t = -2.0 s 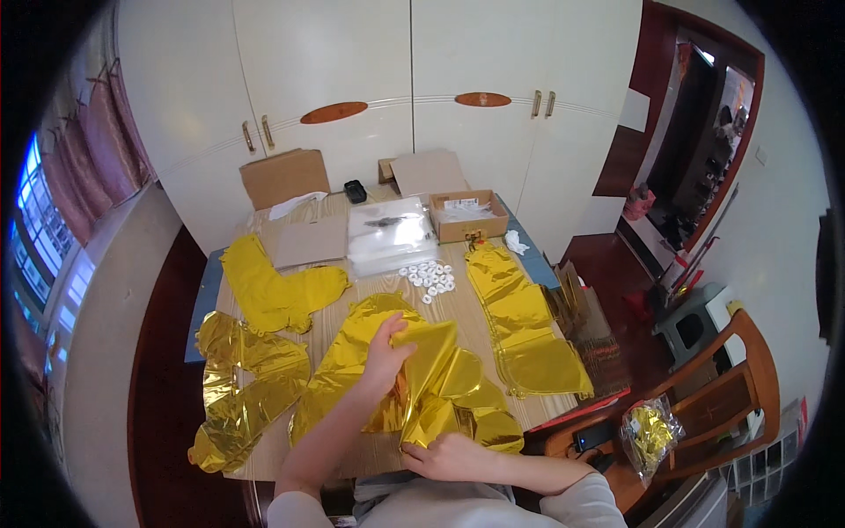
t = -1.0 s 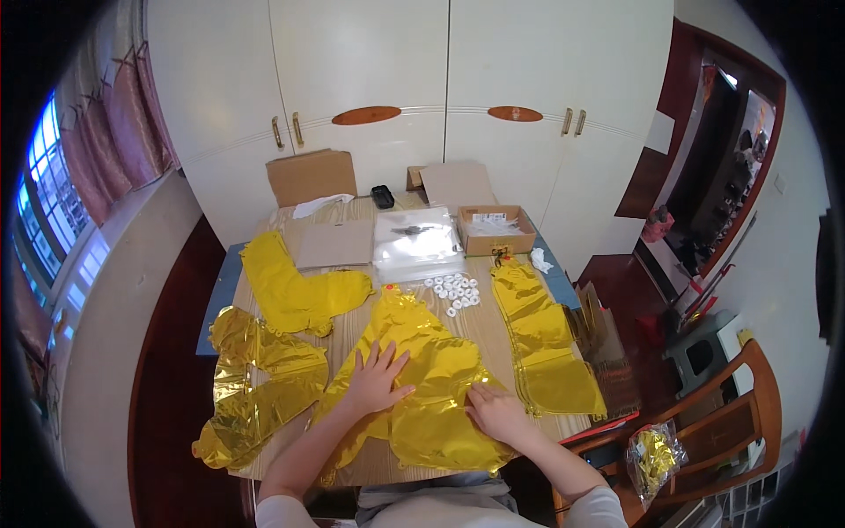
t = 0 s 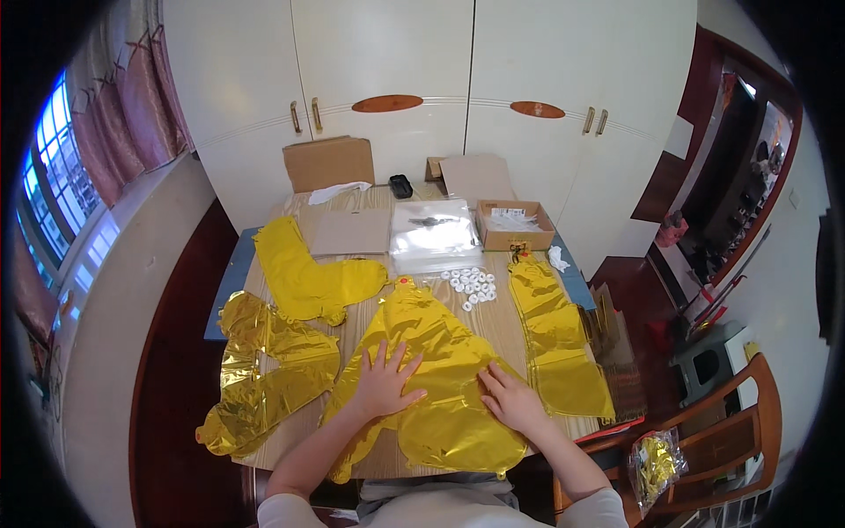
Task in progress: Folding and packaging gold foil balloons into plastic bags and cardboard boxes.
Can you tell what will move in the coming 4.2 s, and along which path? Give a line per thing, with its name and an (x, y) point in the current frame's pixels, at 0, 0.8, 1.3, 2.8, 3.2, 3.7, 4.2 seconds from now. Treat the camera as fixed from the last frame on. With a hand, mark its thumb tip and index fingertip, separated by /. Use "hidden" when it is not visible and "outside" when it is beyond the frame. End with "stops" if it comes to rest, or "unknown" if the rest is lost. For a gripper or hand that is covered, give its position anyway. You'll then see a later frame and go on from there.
right hand: (484, 398)/(484, 372) (481, 392)/(486, 380) (479, 386)/(487, 375) (321, 310)/(318, 304) (321, 315)/(323, 308) (324, 307)/(324, 305) (319, 308)/(324, 303)

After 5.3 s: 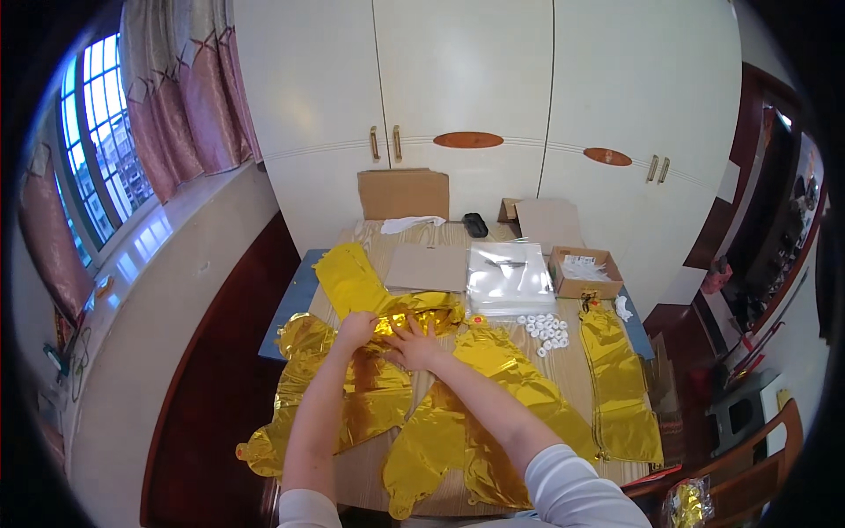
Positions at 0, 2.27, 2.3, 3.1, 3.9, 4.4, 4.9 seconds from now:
gold foil letter balloon with orange valve: (473, 412) (473, 412) (473, 412) (473, 412) (418, 416) stops
gold foil L-shaped balloon: (374, 296) (464, 343) (474, 344) (518, 436) (516, 434) stops
left hand: (378, 320)/(375, 322) (446, 272)/(450, 262) (456, 271)/(461, 262) (488, 498)/(488, 489) (500, 448)/(505, 407) stops
right hand: (387, 356)/(387, 337) (565, 282)/(564, 276) (581, 283)/(580, 278) (568, 493)/(565, 487) (567, 498)/(563, 491) (539, 404)/(539, 387) (536, 393)/(544, 378)

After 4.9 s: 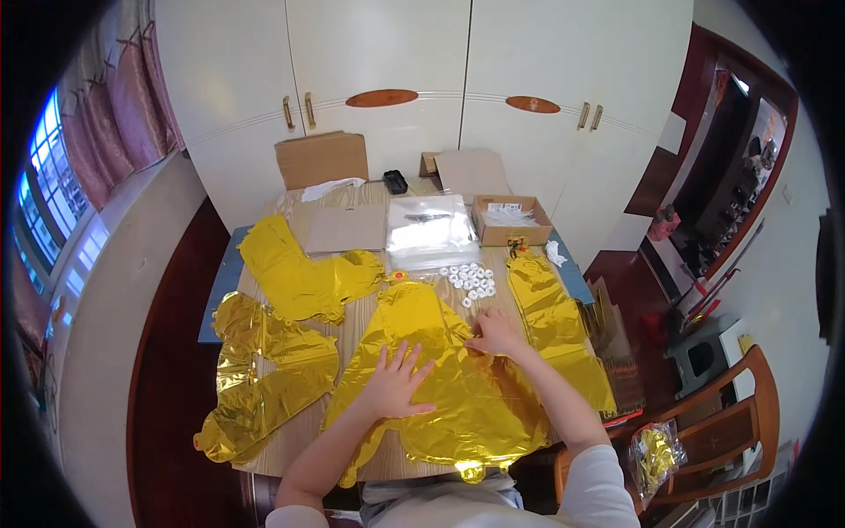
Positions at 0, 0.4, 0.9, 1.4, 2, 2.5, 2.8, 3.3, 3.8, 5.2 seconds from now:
gold foil letter balloon with orange valve: (362, 376) (362, 375) (361, 374) (364, 374) (371, 370) (372, 366) (369, 364) (378, 358) (383, 362) (368, 364)
right hand: (467, 345)/(475, 329) (470, 359)/(475, 347) (464, 375)/(450, 359) (451, 375)/(440, 334) (453, 384)/(440, 326) (454, 385)/(444, 329) (466, 413)/(457, 380) (544, 453)/(558, 439) (523, 458)/(517, 463) (480, 441)/(481, 415)

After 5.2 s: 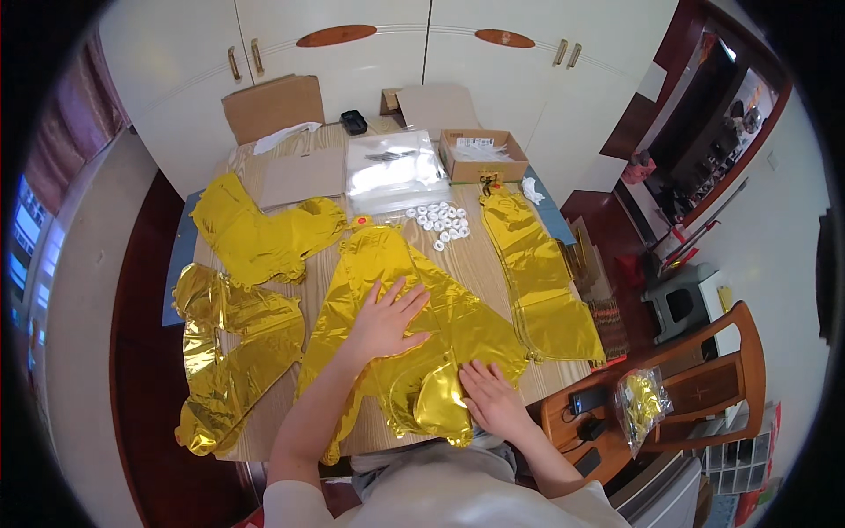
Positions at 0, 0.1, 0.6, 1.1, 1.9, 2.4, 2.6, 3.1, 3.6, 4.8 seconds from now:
gold foil L-shaped balloon: (422, 346) (422, 347) (422, 345) (422, 343) (422, 343) (423, 344) (423, 345) (421, 345) (419, 343) (407, 327)
right hand: (465, 400)/(464, 372) (461, 403)/(460, 374) (457, 406)/(452, 380) (455, 409)/(449, 382) (455, 412)/(448, 384) (472, 437)/(459, 411) (474, 436)/(458, 412) (476, 426)/(466, 416) (474, 427)/(468, 422) (466, 376)/(469, 341)

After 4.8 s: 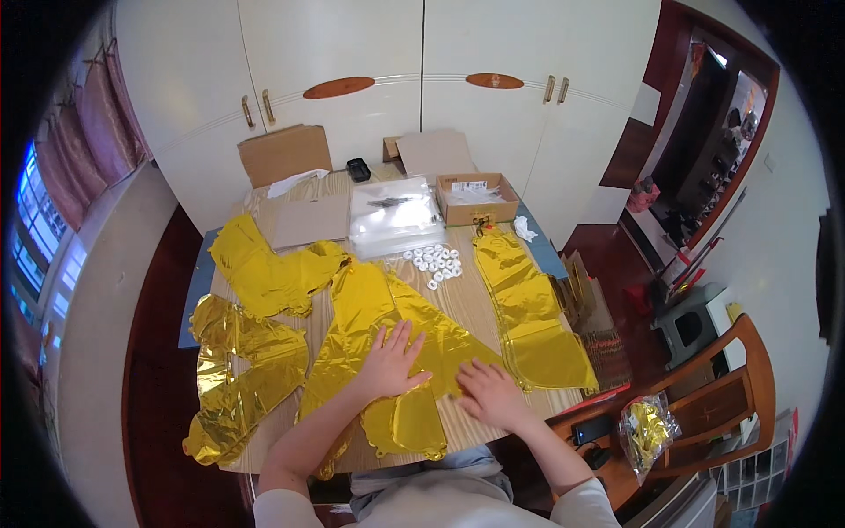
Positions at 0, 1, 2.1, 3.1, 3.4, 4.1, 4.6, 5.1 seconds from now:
left hand: (428, 374)/(420, 332) (420, 344)/(415, 321) (396, 343)/(402, 307) (396, 344)/(406, 320) (394, 345)/(405, 320) (394, 343)/(404, 318) (434, 380)/(435, 355) (427, 364)/(420, 338)
right hand: (458, 405)/(461, 372) (445, 385)/(451, 367) (435, 393)/(426, 373) (453, 391)/(433, 379) (453, 392)/(433, 382) (455, 396)/(436, 389) stops

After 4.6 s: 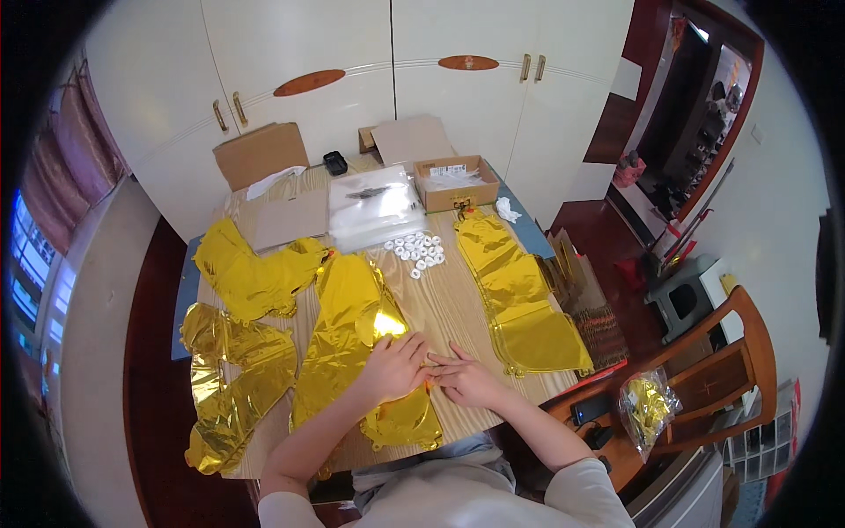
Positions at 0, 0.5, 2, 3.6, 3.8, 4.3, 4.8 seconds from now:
gold foil letter balloon with orange valve: (325, 359) (323, 361) (321, 345) (357, 364) (351, 368) (359, 371) (366, 366)
gold foil L-shaped balloon: (387, 359) (383, 360) (383, 361) (387, 357) (396, 360) (397, 362) (404, 361)
left hand: (424, 371)/(424, 345) (416, 354)/(408, 328) (409, 333)/(384, 277) (381, 281)/(358, 236) (353, 338)/(337, 297) (365, 398)/(352, 357) (375, 400)/(365, 358)
right hand: (447, 385)/(430, 381) (448, 384)/(431, 381) (436, 353)/(422, 350) (459, 384)/(438, 385) (472, 390)/(453, 393) (431, 341)/(423, 318) (429, 342)/(424, 320)

